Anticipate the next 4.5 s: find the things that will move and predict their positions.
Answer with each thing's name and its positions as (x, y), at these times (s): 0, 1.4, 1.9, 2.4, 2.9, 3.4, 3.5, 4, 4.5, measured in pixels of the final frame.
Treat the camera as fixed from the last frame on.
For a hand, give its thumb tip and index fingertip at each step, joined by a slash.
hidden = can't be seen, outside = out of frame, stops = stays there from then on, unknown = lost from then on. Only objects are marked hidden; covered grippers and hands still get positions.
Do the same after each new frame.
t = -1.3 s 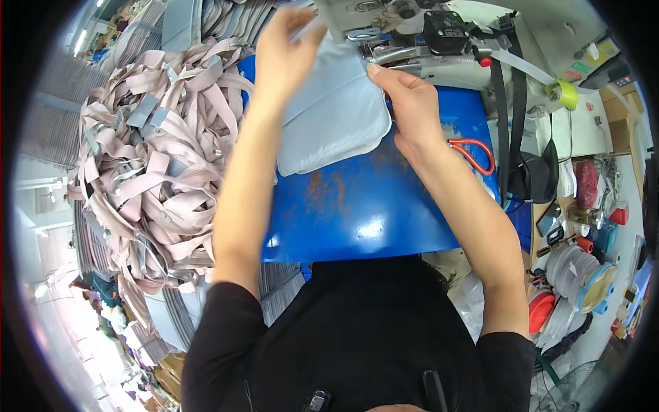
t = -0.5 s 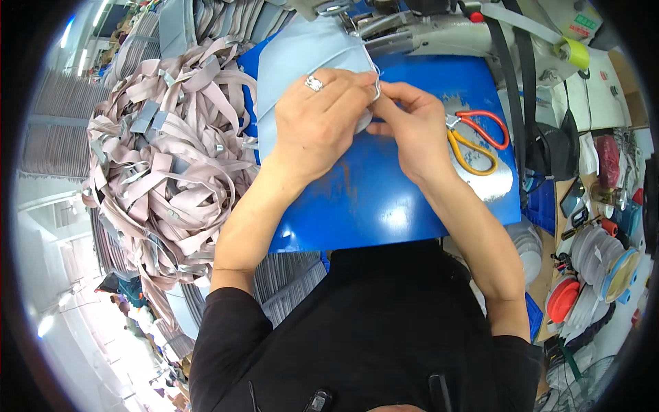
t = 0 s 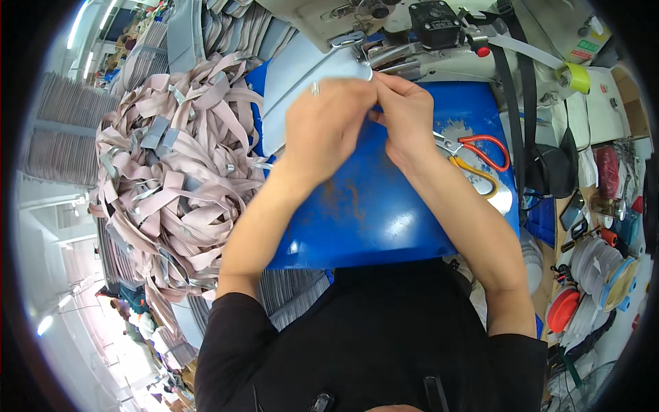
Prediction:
light blue padded pouch with pink inside: (307, 76) (297, 88) (318, 112) (317, 122) (283, 103) (304, 102) (312, 116) (315, 101) (313, 95)
left hand: (365, 108)/(368, 99) (358, 144)/(362, 141) (292, 85)/(327, 57) (278, 92)/(311, 71) (349, 129)/(362, 88) (367, 134)/(365, 103) (366, 156)/(371, 133) (360, 139)/(376, 127) (360, 138)/(367, 113)
right hand: (366, 77)/(363, 76) (354, 92)/(358, 95) (367, 93)/(363, 84) (367, 89)/(363, 81) (378, 111)/(372, 93) (380, 126)/(378, 97) (388, 148)/(384, 118) (382, 120)/(372, 117) (363, 72)/(362, 73)

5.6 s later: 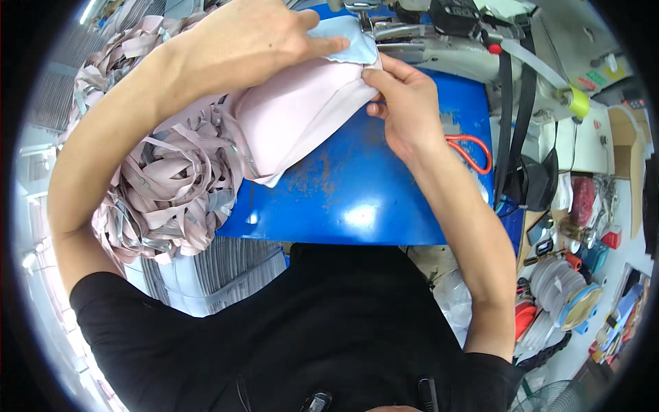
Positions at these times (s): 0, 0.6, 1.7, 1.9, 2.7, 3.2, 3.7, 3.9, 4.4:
light blue padded pouch with pink inside: (304, 88) (272, 67) (311, 111) (307, 85) (308, 55) (310, 49) (220, 39) (234, 49) (295, 66)
left hand: (285, 51)/(325, 35) (350, 79)/(361, 56) (375, 170)/(387, 159) (360, 139)/(384, 123) (272, 79)/(326, 47) (278, 63)/(333, 55) (314, 63)/(341, 39) (336, 87)/(346, 65) (354, 109)/(366, 66)
right hand: (364, 71)/(360, 57) (373, 60)/(368, 49) (389, 149)/(378, 136) (381, 117)/(369, 106) (352, 50)/(359, 49) (367, 76)/(366, 61) (365, 55)/(363, 52) (369, 54)/(366, 50) (379, 116)/(377, 90)

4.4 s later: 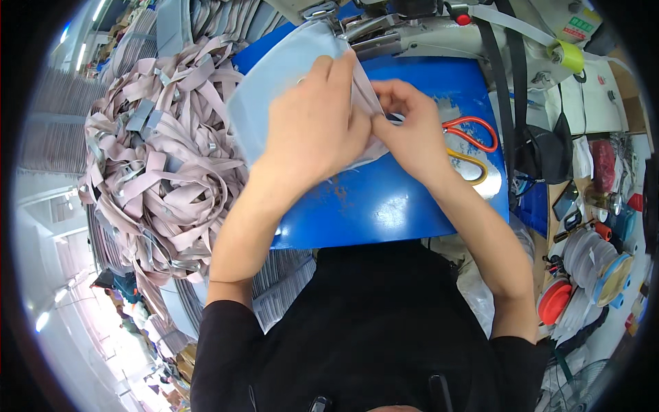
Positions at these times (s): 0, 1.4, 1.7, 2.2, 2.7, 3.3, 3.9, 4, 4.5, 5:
light blue padded pouch with pink inside: (283, 82) (287, 58) (261, 43) (260, 38) (220, 73) (253, 111) (330, 141) (328, 126) (314, 122) (307, 116)
left hand: (345, 113)/(349, 68) (289, 83)/(331, 55) (303, 77)/(339, 57) (300, 77)/(332, 56) (316, 64)/(330, 46) (332, 79)/(342, 47) (349, 77)/(338, 52) (303, 90)/(285, 64) (249, 133)/(251, 119) (238, 120)/(237, 105)
right hand: (374, 115)/(368, 89) (344, 72)/(346, 58) (352, 75)/(350, 59) (352, 78)/(349, 64) (347, 56)/(348, 57) (349, 53)/(349, 55) (370, 83)/(370, 76) (368, 100)/(371, 83) (365, 75)/(351, 65) (470, 27)/(442, 31)

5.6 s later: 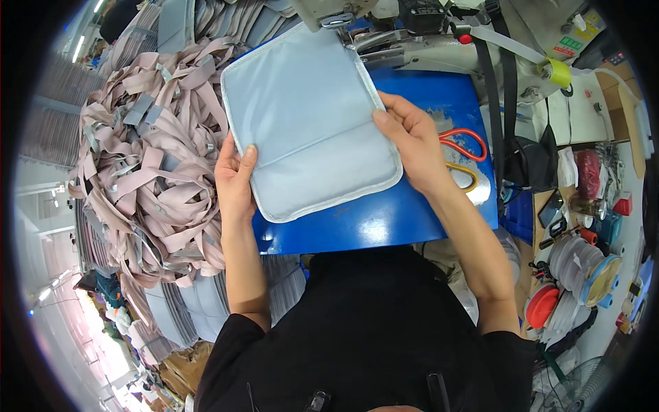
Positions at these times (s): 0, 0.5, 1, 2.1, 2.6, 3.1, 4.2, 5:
light blue padded pouch with pink inside: (309, 126) (295, 100) (285, 75) (286, 110) (291, 113) (253, 59) hidden hidden
scissors with red and yellow handles: (453, 151) (453, 151) (453, 151) (453, 151) (406, 124) (407, 124) (400, 110) (406, 110)
left hand: (255, 148)/(246, 125) (237, 112)/(234, 95) (228, 90)/(231, 78) (267, 158)/(255, 140) (267, 157)/(258, 141) (246, 100)/(221, 84) unknown
right hand: (376, 113)/(365, 98) (371, 80)/(350, 68) unknown

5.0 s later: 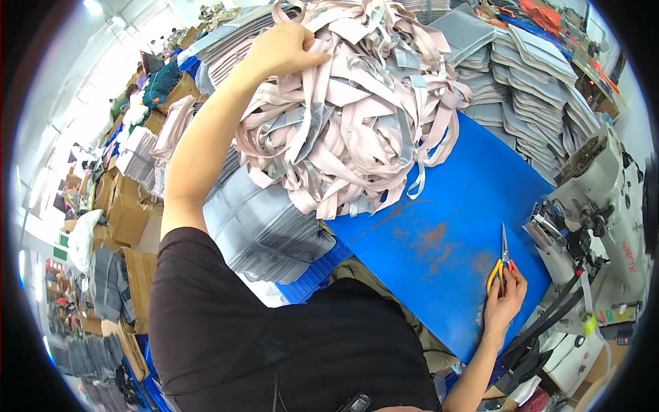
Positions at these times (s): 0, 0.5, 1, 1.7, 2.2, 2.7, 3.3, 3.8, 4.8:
pink zipper loop: (321, 67) (256, 35) outside (481, 182) (453, 235) (450, 237) hidden hidden hidden
light blue panel with mesh pocket: hidden hidden hidden hidden hidden (241, 17) (423, 242) (443, 273) (447, 259)
left hand: (329, 59)/(299, 56) outside unknown
right hand: (501, 282)/(509, 271) (501, 282)/(508, 271) (513, 269)/(523, 253) (499, 222)/(466, 199) (484, 270)/(495, 242) (482, 275)/(491, 247) (487, 240)/(467, 241) (466, 267)/(466, 267) (473, 278)/(472, 286)

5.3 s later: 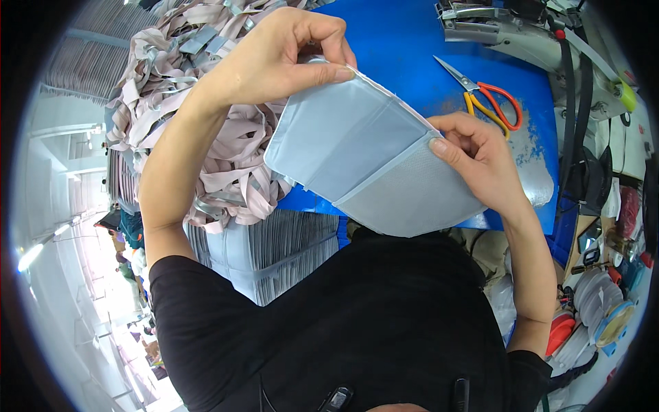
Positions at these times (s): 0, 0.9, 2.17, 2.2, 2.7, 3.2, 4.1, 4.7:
pink zipper loop: hidden hidden hidden hidden (426, 133) (452, 127) (442, 84) (448, 104)
light blue panel with mesh pocket: (371, 160) (387, 104) (399, 66) (399, 66) (391, 60) (401, 39) (415, 1) (341, 40)
left hand: (352, 79)/(331, 76) (392, 10)/(384, 5) outside outside outside (365, 90)/(434, 62) (374, 9)/(409, 1) (442, 46)/(449, 33)
right hand: (432, 145)/(427, 137) (443, 89)/(430, 69) (460, 38)/(444, 31) (460, 37)/(444, 32) (458, 30)/(444, 30) (461, 84)/(451, 70) (446, 37)/(438, 32) (445, 43)/(438, 34)

